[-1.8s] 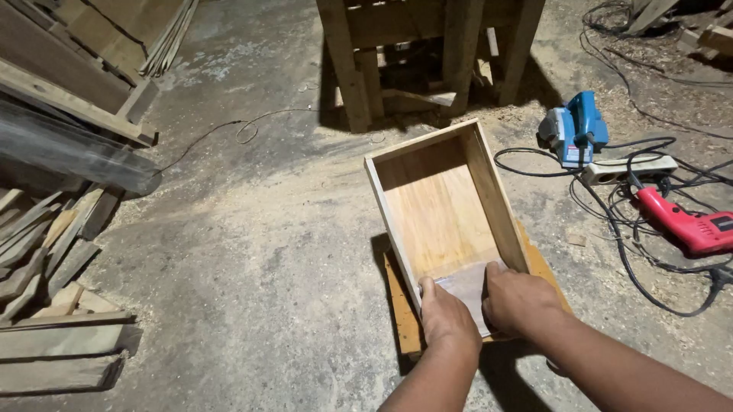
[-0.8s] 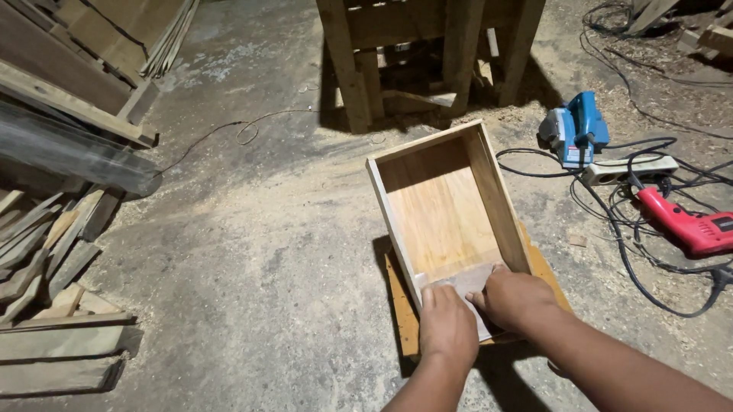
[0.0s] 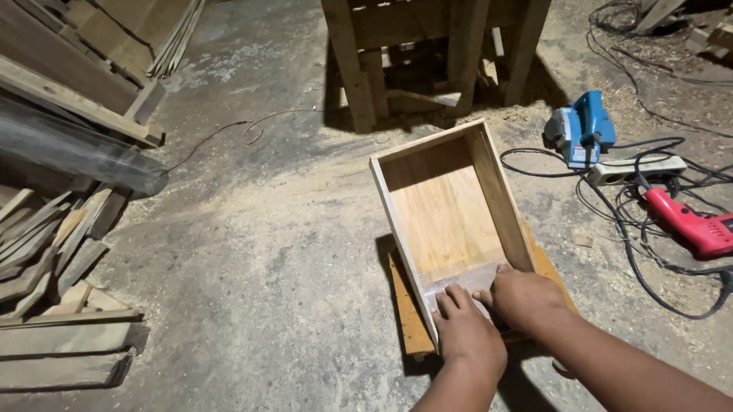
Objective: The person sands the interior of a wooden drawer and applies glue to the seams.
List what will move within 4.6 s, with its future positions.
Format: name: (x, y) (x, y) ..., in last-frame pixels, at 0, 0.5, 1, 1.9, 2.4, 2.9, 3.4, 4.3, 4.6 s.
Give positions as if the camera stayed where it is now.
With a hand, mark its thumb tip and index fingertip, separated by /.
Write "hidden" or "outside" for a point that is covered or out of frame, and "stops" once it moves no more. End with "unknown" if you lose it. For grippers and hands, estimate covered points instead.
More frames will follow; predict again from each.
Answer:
left hand: (482, 327)/(456, 293) (485, 320)/(451, 311) (479, 314)/(452, 298) (487, 311)/(463, 278) (486, 309)/(464, 288) (483, 317)/(468, 278) (485, 304)/(471, 277) (467, 316)/(452, 301) (457, 339)/(443, 310)
right hand: (482, 293)/(511, 279) (490, 290)/(512, 285) (502, 285)/(514, 287) (500, 287)/(515, 282) (479, 281)/(467, 270) (486, 272)/(470, 266) (483, 276)/(469, 267) (502, 312)/(488, 279) (505, 318)/(495, 274)

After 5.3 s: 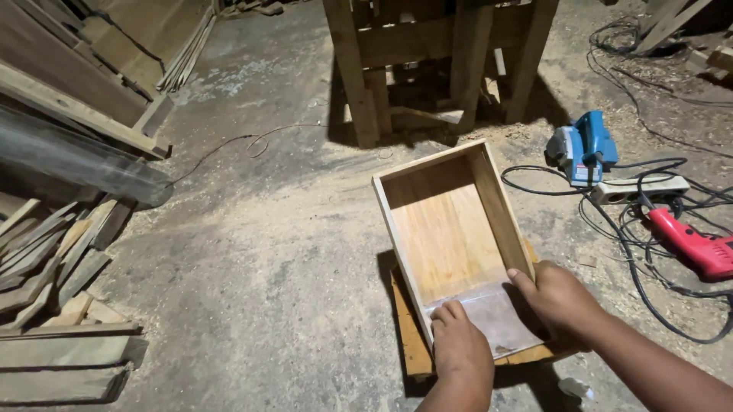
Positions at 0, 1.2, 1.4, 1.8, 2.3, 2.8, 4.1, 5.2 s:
wooden drawer: (456, 250) (481, 271) stops
clear plastic sheet: (488, 324) (477, 346) (477, 346) (481, 345) (483, 344) (480, 344) (477, 347) (478, 350)
small white glue bottle: (576, 389) (576, 389) (576, 389) (576, 389) (576, 389) (576, 387) (584, 334) (483, 324)
left hand: (471, 341)/(446, 326) (482, 356)/(474, 317) (482, 355)/(468, 320) (485, 360)/(464, 320) (482, 356)/(468, 323) (487, 348)/(469, 311) (492, 346)/(472, 312) (496, 355)/(451, 353)
right hand: (515, 274)/(537, 296) (540, 331)/(540, 343) (539, 335)/(540, 344) (534, 336)/(531, 335) (590, 379)/(596, 371) (574, 396)/(567, 382) (588, 358)/(583, 326) (492, 337)/(483, 324)

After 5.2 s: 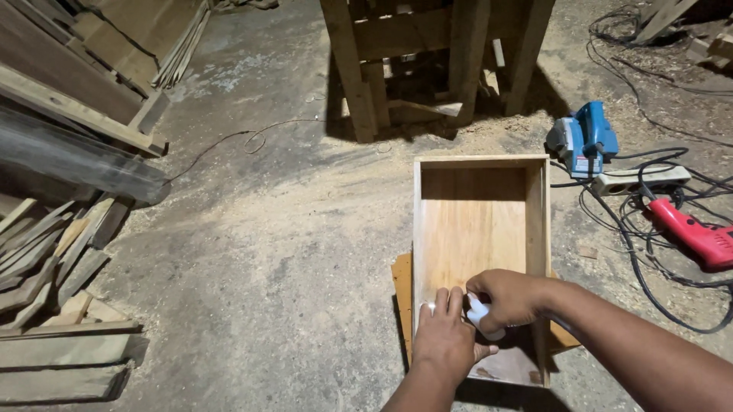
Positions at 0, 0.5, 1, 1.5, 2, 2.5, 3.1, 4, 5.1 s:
small white glue bottle: (483, 317) (488, 320) (487, 319) (492, 314) (500, 316) (503, 320) (511, 328) (522, 303) (571, 374)
left hand: (497, 348)/(451, 347) (495, 344)/(463, 317) (468, 352)/(449, 323) (482, 353)/(470, 330) (493, 342)/(468, 305) (492, 338)/(468, 317) (493, 340)/(468, 319) (478, 351)/(476, 321) (527, 370)/(479, 322)
right hand: (493, 330)/(483, 317) (496, 336)/(489, 322) (496, 338)/(489, 323) (496, 325)/(486, 309) (507, 323)/(493, 305) (514, 332)/(490, 312) (512, 337)/(499, 324) (542, 315)/(527, 307) (564, 390)/(565, 374)

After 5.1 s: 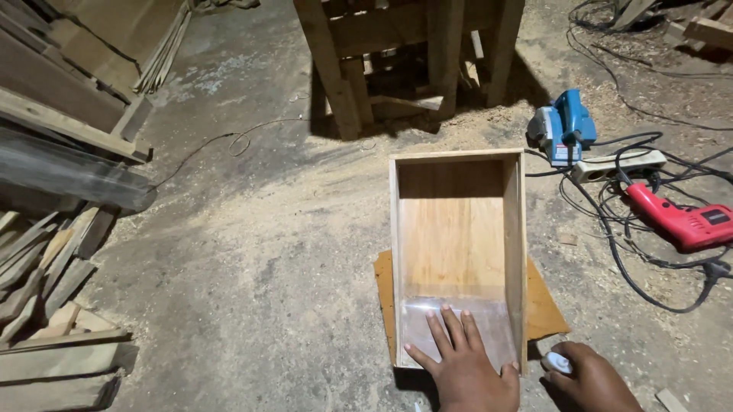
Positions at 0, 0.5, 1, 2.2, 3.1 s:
left hand: (508, 363)/(461, 316) (506, 364)/(462, 316) (506, 363)/(460, 315) (520, 372)/(473, 320) (506, 372)/(461, 309)
right hand: (551, 379)/(551, 363) (553, 376)/(552, 365) (552, 377)/(550, 358) (490, 312)/(502, 301) (475, 302)/(491, 294)

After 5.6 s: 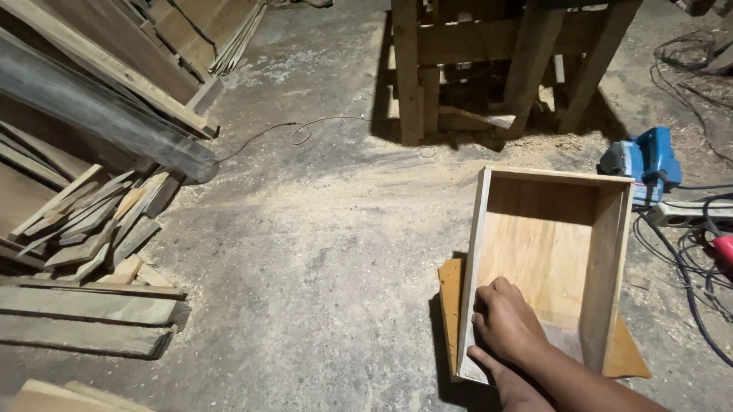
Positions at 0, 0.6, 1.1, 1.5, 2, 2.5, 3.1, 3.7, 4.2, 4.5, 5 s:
clear plastic sheet: (534, 351) (525, 356) (523, 359) (521, 356) (519, 356) (521, 359) (526, 360) (523, 358) (526, 361) (524, 359) (519, 354)
right hand: (479, 318)/(481, 308) (501, 297)/(491, 298) (516, 293)/(507, 296) (508, 299)/(502, 298) (507, 300)/(500, 299) (506, 292)/(503, 302) (515, 302)/(510, 310) (540, 328)/(544, 323) (540, 325)/(551, 322) stops

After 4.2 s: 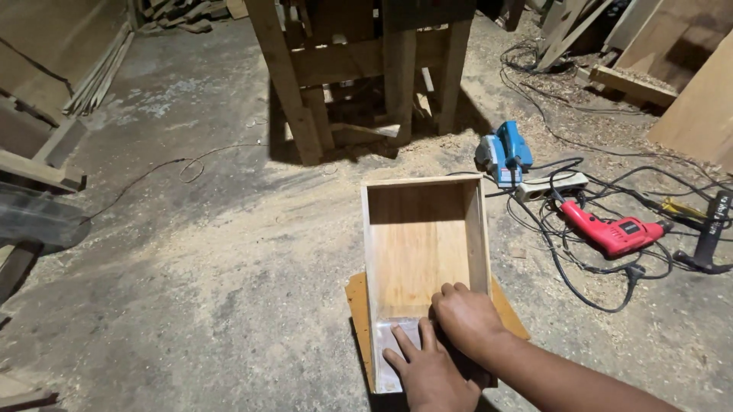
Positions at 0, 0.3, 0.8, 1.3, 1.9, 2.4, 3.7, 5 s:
clear plastic sheet: (433, 354) (432, 352) (428, 349) (429, 352) (433, 346) (432, 349) (433, 352) (437, 338)
left hand: (474, 375)/(422, 334) (479, 376)/(421, 326) (481, 379)/(412, 322) (433, 354)/(409, 325) (433, 348)/(417, 323) (419, 346)/(415, 338) (426, 355)/(409, 336) (422, 357)/(428, 321)
right hand: (439, 317)/(448, 311) (439, 313)/(446, 309) (439, 313)/(446, 311) (442, 334)/(446, 329) (448, 401)/(443, 352) (446, 364)/(438, 324) (434, 356)/(439, 340) (471, 372)/(458, 340)

